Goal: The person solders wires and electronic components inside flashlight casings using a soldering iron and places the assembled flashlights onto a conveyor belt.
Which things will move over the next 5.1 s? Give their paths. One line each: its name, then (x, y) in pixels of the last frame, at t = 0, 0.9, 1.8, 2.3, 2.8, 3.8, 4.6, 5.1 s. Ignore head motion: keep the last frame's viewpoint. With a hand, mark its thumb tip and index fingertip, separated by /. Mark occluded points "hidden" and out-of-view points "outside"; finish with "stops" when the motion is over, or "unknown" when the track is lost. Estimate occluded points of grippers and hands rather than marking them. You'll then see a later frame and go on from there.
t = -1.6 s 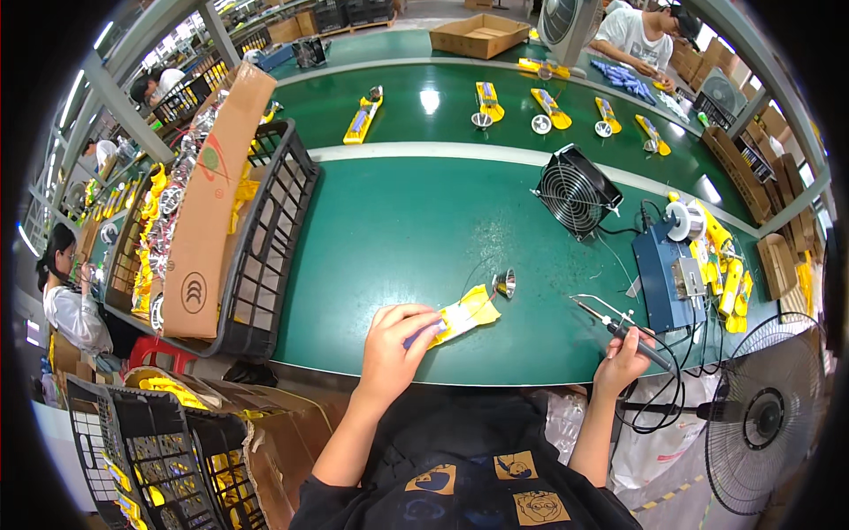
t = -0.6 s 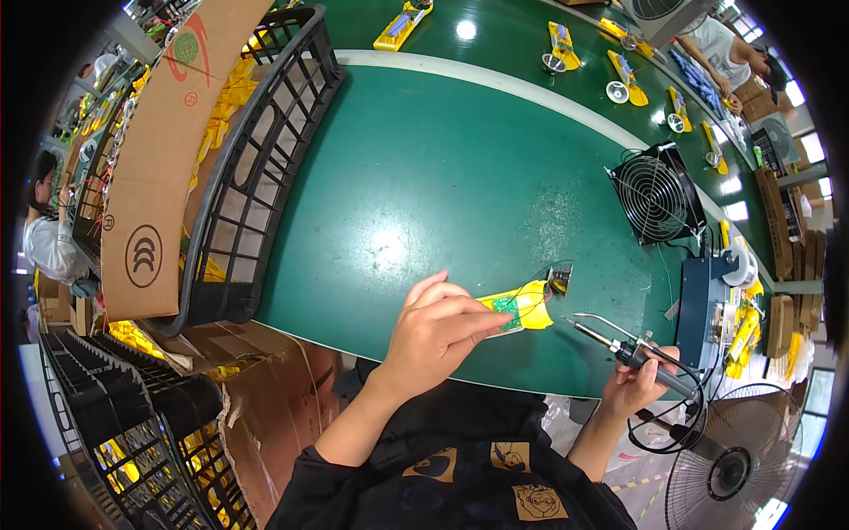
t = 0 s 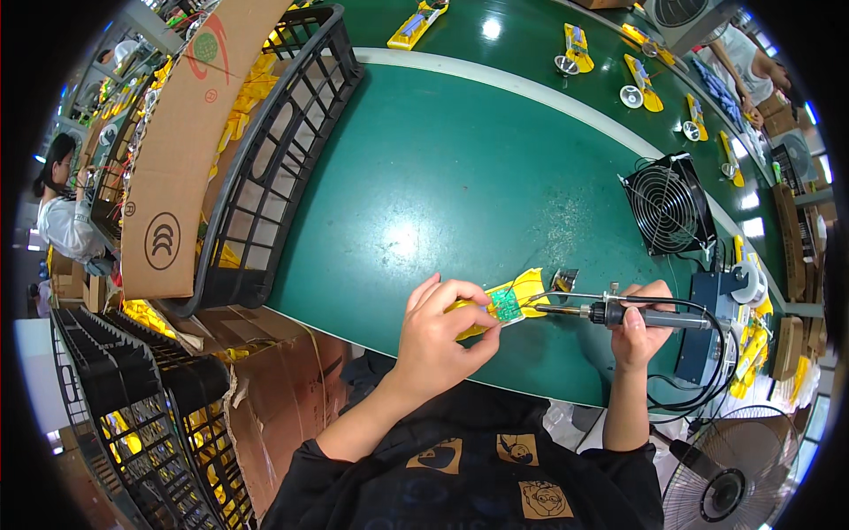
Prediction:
soldering iron with gray handle: (621, 314) (599, 319) (597, 318) (610, 316) (625, 312) (614, 324) (605, 321) (607, 321)
left hand: (490, 327)/(488, 323) (493, 318)/(490, 318) (494, 317)/(490, 316) (493, 315)/(489, 315) (412, 369)/(414, 361) (473, 328)/(470, 324) (481, 332)/(479, 326) (485, 332)/(482, 326)
right hand: (628, 311)/(635, 300) (602, 314)/(609, 311) (598, 315)/(606, 313) (618, 311)/(624, 306) (640, 307)/(643, 301) (613, 317)/(622, 315) (613, 315)/(617, 305) (615, 314)/(621, 307)

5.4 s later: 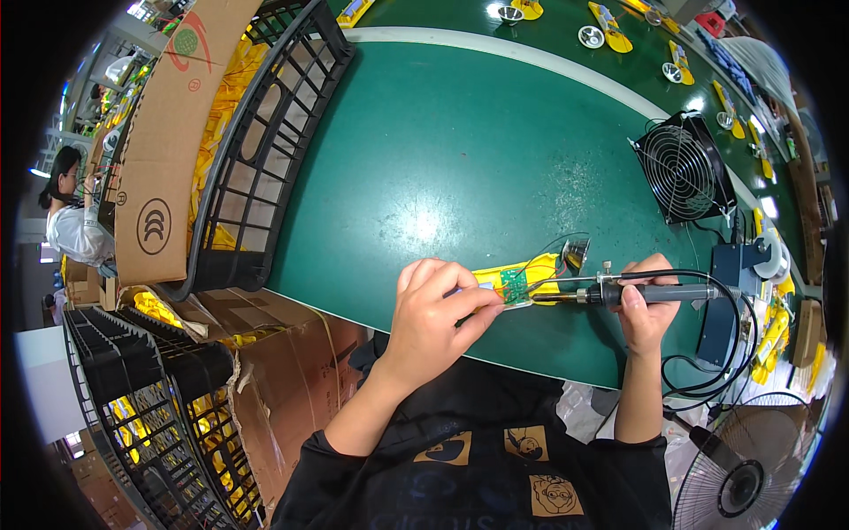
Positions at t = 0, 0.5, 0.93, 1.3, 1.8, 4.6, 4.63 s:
soldering iron with gray handle: (617, 294) (613, 294) (614, 293) (617, 296) (637, 284) stops
right hand: (623, 288)/(630, 280) (620, 288)/(626, 280) (619, 288)/(626, 278) (624, 289)/(630, 280) (650, 275)/(651, 269) stops

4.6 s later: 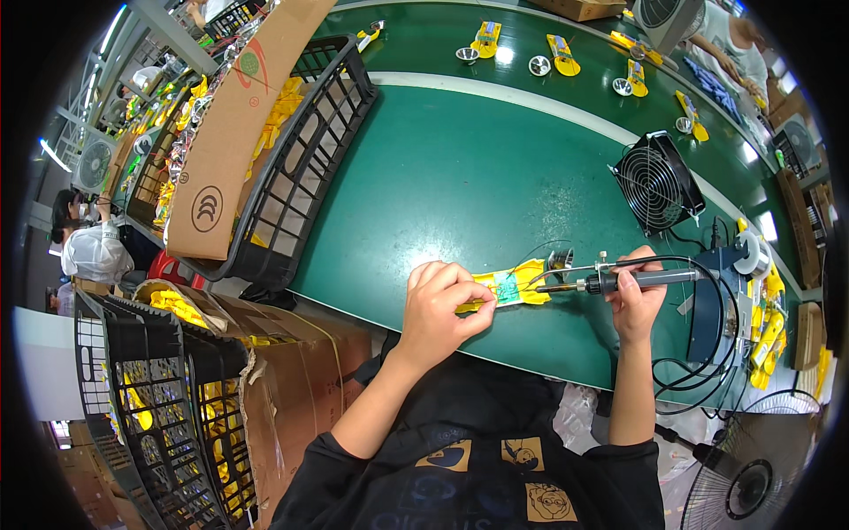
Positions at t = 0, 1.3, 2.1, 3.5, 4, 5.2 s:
soldering iron with gray handle: (614, 282) (627, 258) (633, 277) (678, 302) (685, 207) (666, 227)
yellow flashlight casing with battery and reflector: (488, 289) (453, 109) (420, 39) (407, 36) stops
yellow flashlight casing with battery and reflector: (487, 38) (487, 38) (487, 38) (481, 220) (515, 234) (512, 228)
left hand: (486, 302)/(481, 299) (445, 134)/(418, 117) (453, 29)/(440, 22) (483, 218)/(471, 172) (511, 251)/(537, 228) (518, 242)/(526, 236)
right hand: (623, 270)/(626, 269) (631, 249)/(636, 244) (634, 270)/(636, 271) (693, 296)/(692, 297) (686, 197)/(688, 205) (679, 220)/(684, 227)

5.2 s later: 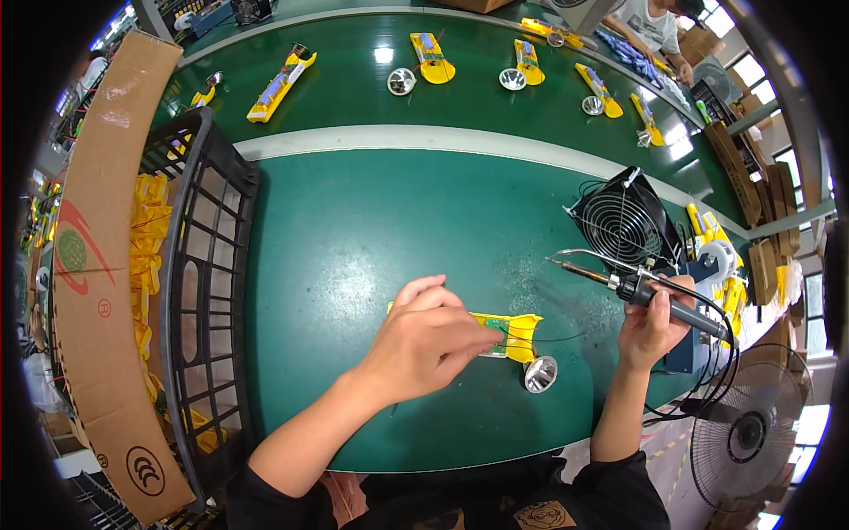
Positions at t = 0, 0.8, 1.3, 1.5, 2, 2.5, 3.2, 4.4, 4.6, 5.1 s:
soldering iron with gray handle: (645, 293) (606, 331) (597, 332) (593, 330) (591, 330) (611, 327) (591, 323) (621, 308) (623, 295) (630, 270)
left hand: (481, 347)/(490, 341) (476, 348)/(472, 347) (478, 345)/(472, 346) (479, 344)/(473, 345) (479, 345)/(472, 346) (478, 346)/(474, 345) (477, 344)/(473, 343) (475, 342)/(477, 338) (475, 342)/(473, 335) (404, 381)/(419, 350)
right hand: (662, 289)/(663, 286) (612, 323)/(621, 324) (602, 323)/(611, 325) (598, 321)/(607, 323) (596, 322)/(606, 323) (619, 318)/(626, 317) (591, 320)/(609, 296) (635, 300)/(634, 295) (637, 283)/(635, 284) (641, 258)/(638, 260)

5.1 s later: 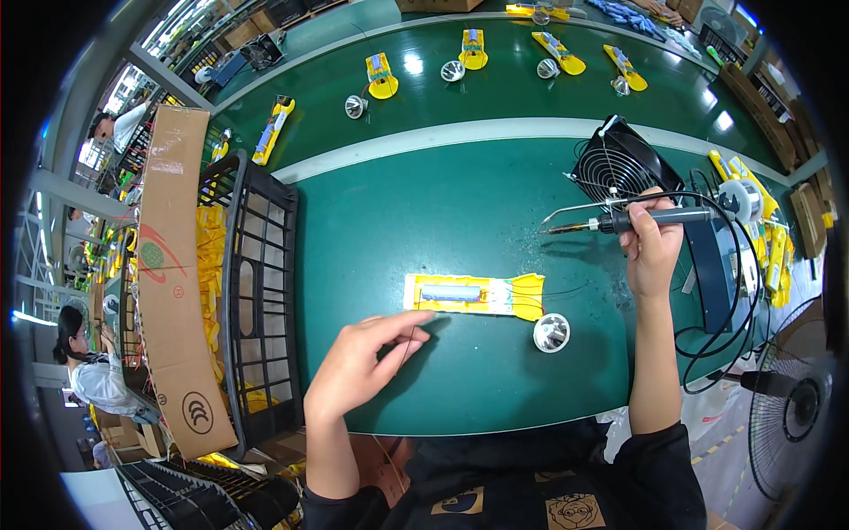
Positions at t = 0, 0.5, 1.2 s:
left hand: (415, 343)/(426, 315) (460, 264)/(460, 257) (472, 312)/(469, 308)

